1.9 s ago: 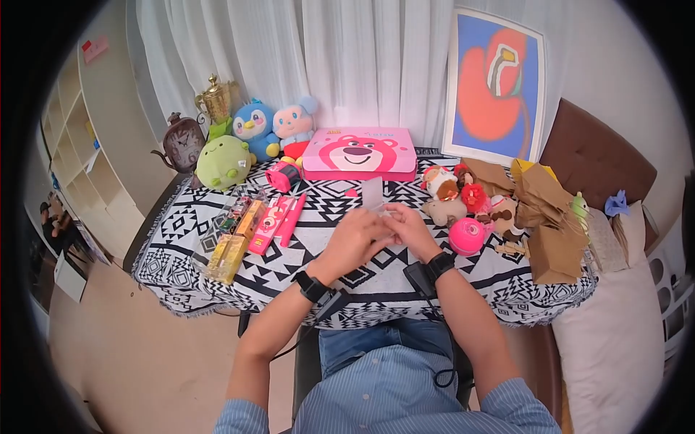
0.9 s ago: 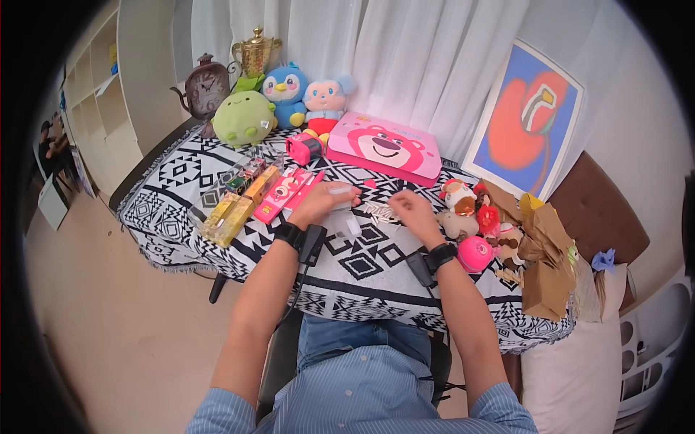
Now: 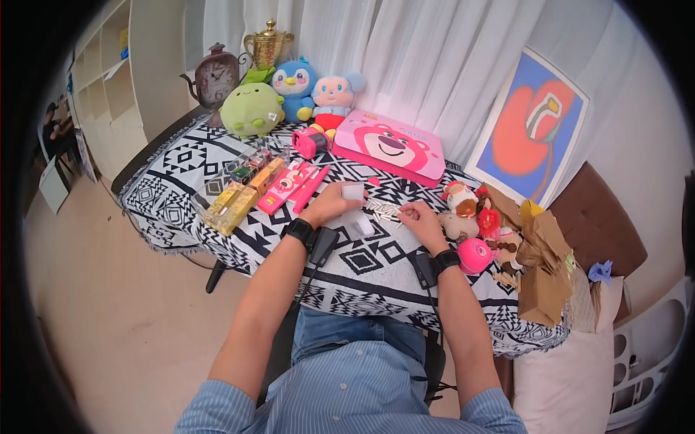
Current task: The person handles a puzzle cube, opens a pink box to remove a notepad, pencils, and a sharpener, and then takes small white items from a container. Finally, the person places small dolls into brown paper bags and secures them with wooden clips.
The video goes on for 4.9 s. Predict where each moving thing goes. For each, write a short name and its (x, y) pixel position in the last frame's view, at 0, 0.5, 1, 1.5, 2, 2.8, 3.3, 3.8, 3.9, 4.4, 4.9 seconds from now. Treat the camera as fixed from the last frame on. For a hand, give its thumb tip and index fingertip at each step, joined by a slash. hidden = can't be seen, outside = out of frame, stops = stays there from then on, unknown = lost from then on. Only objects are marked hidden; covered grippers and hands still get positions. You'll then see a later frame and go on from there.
small clear plastic box with hinged lid: (357, 221) (355, 225) (351, 226) (346, 231) stops
small white stick: hidden (398, 212) (375, 211) (369, 213) (362, 234) hidden hidden hidden hidden hidden hidden
left hand: (363, 204)/(365, 195) (367, 206)/(368, 202) (364, 204)/(367, 200) (358, 202)/(363, 199) (354, 209)/(353, 204) (363, 225)/(364, 221) stops
right hand: (400, 217)/(403, 212) (403, 215)/(405, 212) (383, 213)/(385, 211) (376, 220)/(377, 217) (369, 237)/(369, 233) (368, 246)/(367, 243) (373, 240)/(371, 232) (397, 222)/(400, 216) (399, 223)/(400, 218) (397, 224)/(397, 222) (369, 241)/(368, 237)

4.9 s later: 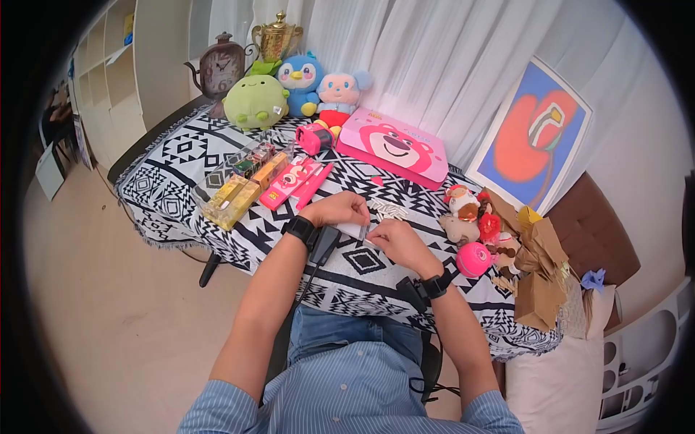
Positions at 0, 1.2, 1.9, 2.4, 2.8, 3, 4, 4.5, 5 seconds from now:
right hand: (373, 241)/(372, 237) (376, 241)/(374, 237) (393, 220)/(394, 215) (385, 236)/(385, 231) (374, 241)/(374, 237) (374, 242)/(372, 238) (401, 222)/(403, 219) (379, 238)/(381, 236) (376, 239)/(376, 237)

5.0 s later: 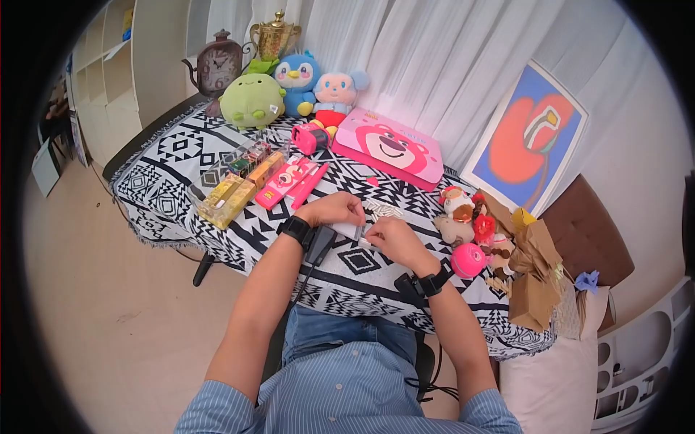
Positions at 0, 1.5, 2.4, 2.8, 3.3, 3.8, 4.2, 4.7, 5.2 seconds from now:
right hand: (372, 239)/(371, 238) (382, 223)/(381, 219) (396, 220)/(401, 214) (399, 222)/(402, 218) (402, 218)/(404, 217) (372, 240)/(374, 236) stops

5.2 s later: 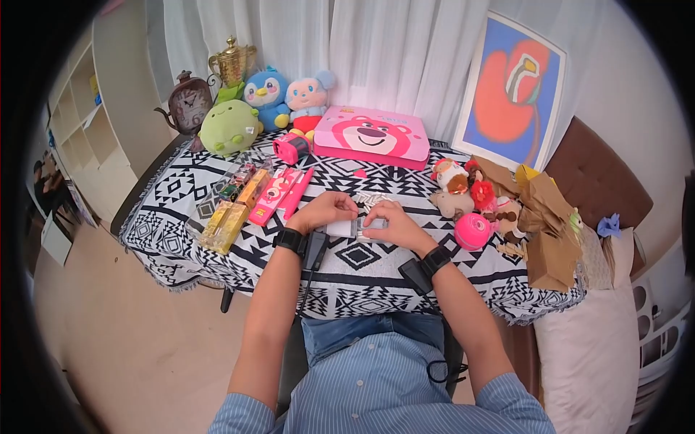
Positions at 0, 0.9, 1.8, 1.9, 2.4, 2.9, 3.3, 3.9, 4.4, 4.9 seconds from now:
left hand: (355, 217)/(356, 214) (355, 217)/(356, 214) (356, 215)/(355, 214) (356, 213)/(355, 214) (350, 198)/(350, 193) (345, 184)/(345, 193) (351, 191)/(349, 196) stops
right hand: (366, 237)/(368, 227) (373, 231)/(371, 228) (373, 225)/(373, 222) (380, 213)/(380, 211) (387, 211)/(389, 205) (388, 208)/(390, 205) (367, 226)/(368, 222) (368, 227)/(370, 224) (366, 232)/(368, 228) (369, 226)/(370, 223)

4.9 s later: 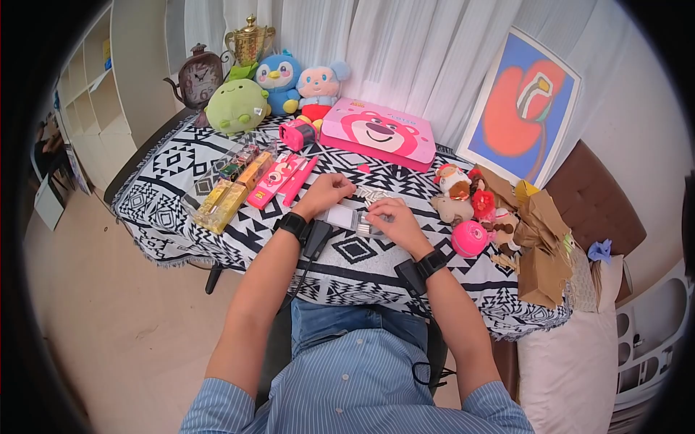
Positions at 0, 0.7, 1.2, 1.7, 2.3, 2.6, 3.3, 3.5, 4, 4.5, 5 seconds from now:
right hand: (368, 221)/(369, 218) (384, 206)/(385, 200) (383, 207)/(386, 203) (371, 224)/(373, 218) (369, 226)/(370, 221) (373, 217)/(373, 214) (380, 206)/(383, 200) (380, 204)/(384, 201) (371, 222)/(373, 217) (368, 224)/(369, 219) (373, 218)/(372, 213)

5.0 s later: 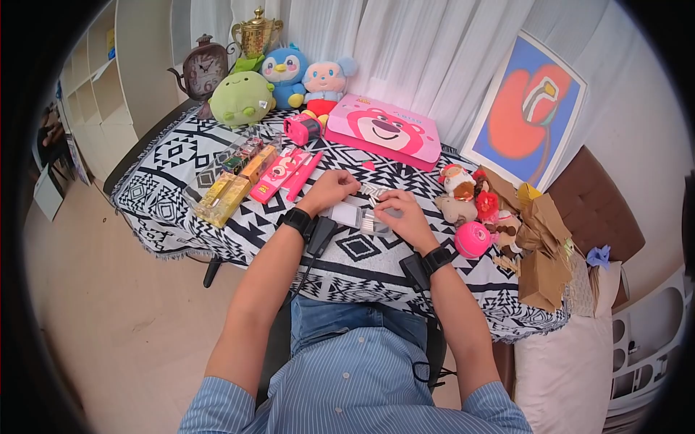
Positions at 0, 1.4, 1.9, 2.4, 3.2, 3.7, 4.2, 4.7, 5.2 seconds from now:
right hand: (378, 216)/(377, 211) (393, 204)/(394, 201) (400, 205)/(401, 204) (378, 215)/(377, 213) (370, 218)/(370, 215) (400, 195)/(402, 194) (402, 201)/(404, 198) (382, 211)/(381, 206) (376, 216)/(374, 213)

